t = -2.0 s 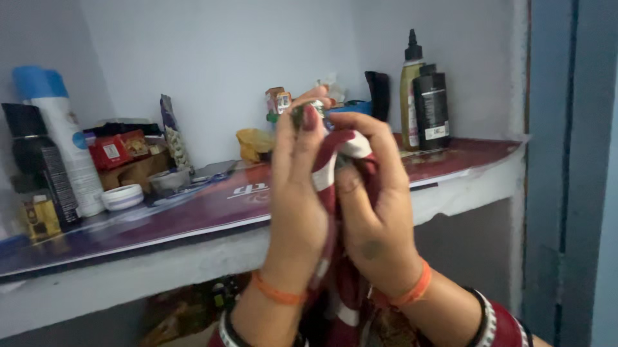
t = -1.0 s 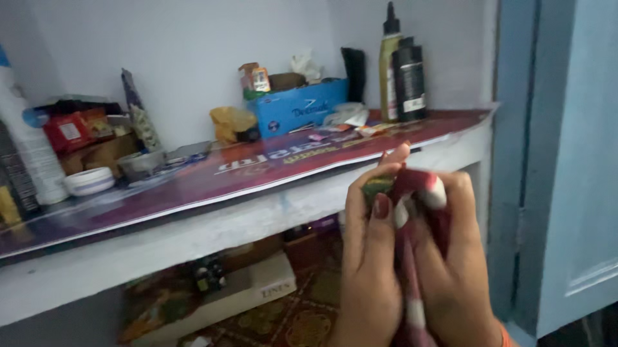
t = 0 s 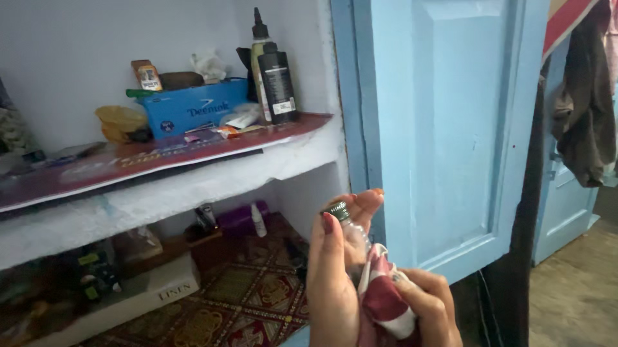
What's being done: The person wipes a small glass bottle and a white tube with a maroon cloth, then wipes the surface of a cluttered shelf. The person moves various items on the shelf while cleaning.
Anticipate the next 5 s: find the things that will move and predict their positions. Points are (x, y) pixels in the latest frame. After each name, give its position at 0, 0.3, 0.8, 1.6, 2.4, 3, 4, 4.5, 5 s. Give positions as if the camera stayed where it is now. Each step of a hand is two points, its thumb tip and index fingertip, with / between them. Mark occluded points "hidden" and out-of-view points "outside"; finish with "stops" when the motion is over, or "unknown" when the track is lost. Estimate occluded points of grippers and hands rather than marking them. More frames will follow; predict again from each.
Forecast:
small glass bottle with green cap: (353, 243) (380, 255) (350, 247) hidden (347, 258) (333, 271) (246, 265) (259, 241) (266, 207)
maroon patterned cloth: (385, 299) (405, 273) (405, 295) (409, 289) (380, 278) (357, 277) (207, 252) (205, 248) (275, 253)
left hand: (327, 220)/(354, 202) (363, 245)/(394, 224) (357, 240)/(360, 217) (414, 287)/(404, 260) (347, 254)/(358, 224) (326, 270)/(332, 231) (221, 246)/(200, 222) (236, 258)/(222, 234) (245, 256)/(238, 230)
right hand: (370, 299)/(394, 275) (402, 277)/(398, 245) (400, 308)/(401, 280) (402, 293)/(409, 263) (387, 307)/(376, 250) (353, 258)/(335, 243) (224, 266)/(233, 233) (268, 225)/(263, 206) (258, 226)/(263, 196)

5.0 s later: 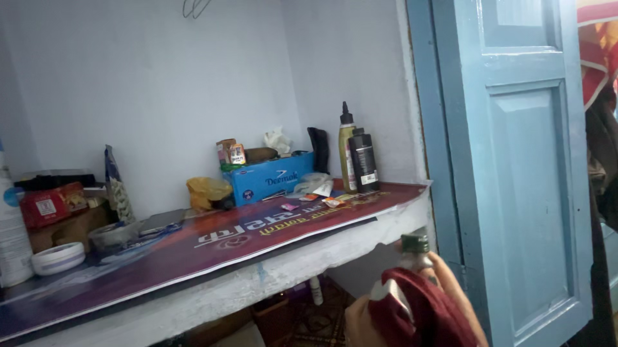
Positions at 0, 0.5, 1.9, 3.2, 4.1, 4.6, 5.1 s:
small glass bottle with green cap: (415, 264) (426, 271) (453, 260) outside outside outside outside
maroon patterned cloth: (415, 310) (417, 315) (468, 323) outside outside outside (549, 346)
left hand: (384, 314)/(369, 288) (411, 304)/(399, 278) (464, 312)/(457, 283) (462, 331)/(457, 311) outside/(616, 341) outside/(537, 323) (540, 325)/(526, 313)
right hand: (416, 283)/(404, 254) (435, 269)/(416, 251) (470, 273)/(448, 244) (556, 340)/(511, 307) outside outside outside/(552, 326)

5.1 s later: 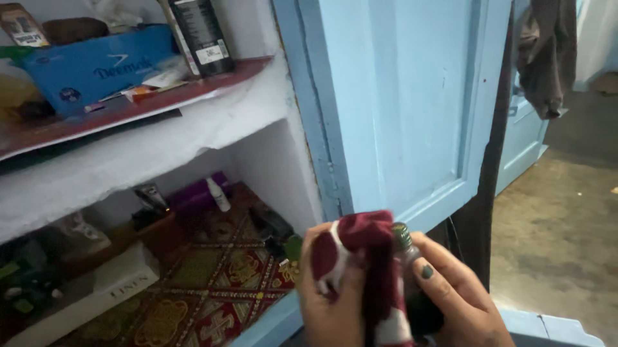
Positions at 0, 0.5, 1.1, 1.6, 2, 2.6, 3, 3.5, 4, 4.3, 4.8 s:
small glass bottle with green cap: (414, 280) (371, 263) (386, 234) (430, 207) (420, 223) (423, 247) (431, 225) (432, 245) (419, 280) (429, 253) (397, 311)
maroon patterned cloth: (367, 270) (328, 253) (359, 253) (406, 278) (441, 284) (467, 320) (443, 298) (418, 303) (397, 328) (377, 315) (366, 269)
left hand: (361, 248)/(357, 232) (319, 230)/(320, 209) (347, 235)/(336, 208) (408, 281)/(382, 246) (411, 278)/(421, 243) (444, 310)/(448, 277) (448, 314)/(395, 246) (448, 322)/(421, 264) (446, 339)/(410, 283) (393, 296)/(355, 262) (366, 274)/(354, 246)
right hand: (424, 264)/(401, 236) (381, 254)/(355, 230) (388, 254)/(377, 218) (456, 204)/(435, 179) (454, 226)/(434, 208) (457, 238)/(433, 231) (448, 281)/(423, 236) (454, 260)/(417, 227) (448, 291)/(399, 253) (472, 261)/(442, 216) (426, 301)/(392, 263)

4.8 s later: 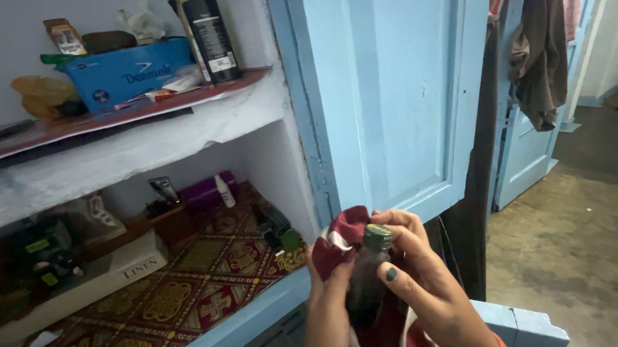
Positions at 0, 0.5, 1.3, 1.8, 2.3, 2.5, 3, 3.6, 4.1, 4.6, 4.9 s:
small glass bottle with green cap: (368, 280) (390, 248) (373, 254) (372, 242) (375, 240) (371, 234) (323, 217) (228, 241) outside outside outside
maroon patterned cloth: (345, 246) (382, 255) (414, 254) (420, 245) (415, 210) (420, 211) (375, 212) (300, 242) (175, 219) (23, 188) outside
left hand: (343, 249)/(337, 228) (378, 255)/(339, 225) (389, 266)/(368, 228) (382, 272)/(352, 228) (393, 268)/(361, 221) (387, 260)/(355, 214) (326, 233)/(316, 201) (233, 254)/(231, 222) outside outside outside
right hand: (388, 267)/(366, 241) (400, 248)/(392, 223) (413, 259)/(403, 215) (411, 253)/(413, 200) (395, 233)/(394, 210) (396, 214)/(396, 197) (354, 230)/(340, 217) (278, 263)/(276, 231) (188, 201)/(211, 156) outside outside

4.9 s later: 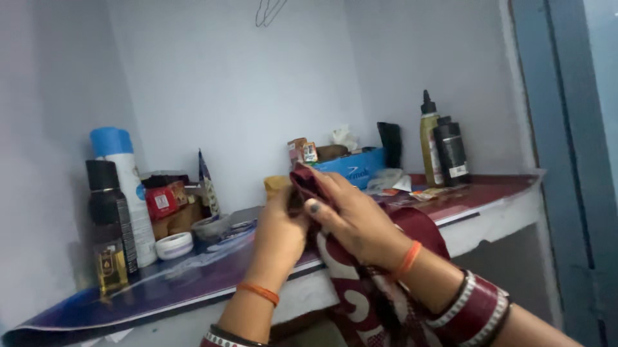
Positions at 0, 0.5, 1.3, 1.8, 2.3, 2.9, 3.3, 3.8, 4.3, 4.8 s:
small glass bottle with green cap: (295, 200) (299, 190) (307, 194) (308, 195) (309, 195) (310, 194) (308, 193) (309, 188) (307, 196) (298, 195)
maroon patterned cloth: (372, 280) (362, 278) (364, 289) (350, 276) (346, 269) (351, 297) (365, 300) (372, 295) (370, 277) (372, 270)
left hand: (308, 203)/(306, 185) (319, 221)/(313, 187) (320, 222)/(300, 181) (320, 211)/(306, 181) (307, 220)/(302, 181) (313, 214)/(294, 179) (315, 207)/(299, 191) (316, 216)/(316, 212) (322, 219)/(303, 203) (315, 226)/(306, 198)
right hand: (311, 205)/(308, 168) (329, 215)/(315, 193) (333, 227)/(314, 213) (294, 184)/(285, 163) (319, 170)/(318, 140) (339, 209)/(323, 186) (350, 215)/(333, 197) (336, 224)/(312, 219) (356, 201)/(334, 183) (342, 215)/(334, 200)

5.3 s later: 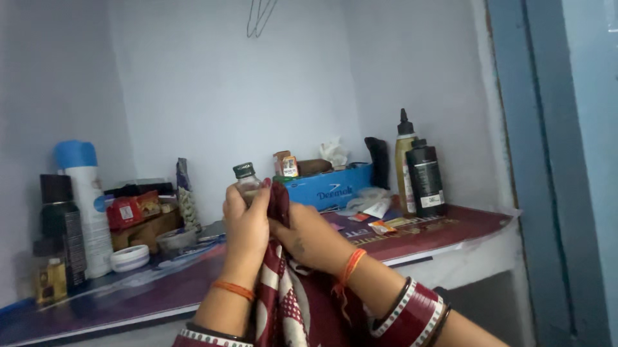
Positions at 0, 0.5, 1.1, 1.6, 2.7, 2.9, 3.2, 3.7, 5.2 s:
small glass bottle with green cap: (250, 191) (235, 204) (262, 184) (261, 187) (261, 188) (254, 187) (252, 192) (253, 192) (267, 229)
left hand: (265, 185)/(255, 188) (232, 184)/(228, 188) (278, 178)/(262, 179) (274, 178)/(259, 180) (272, 185)/(263, 182) (262, 180)/(253, 182) (263, 184)/(252, 191) (265, 186)/(249, 191) (270, 212)/(270, 220)
right hand: (265, 223)/(261, 210) (279, 217)/(282, 192) (278, 215)/(275, 223) (280, 215)/(278, 220) (281, 214)/(278, 205) (280, 212)/(283, 204) (280, 214)/(288, 210) (280, 214)/(290, 211) (302, 186)/(298, 211)

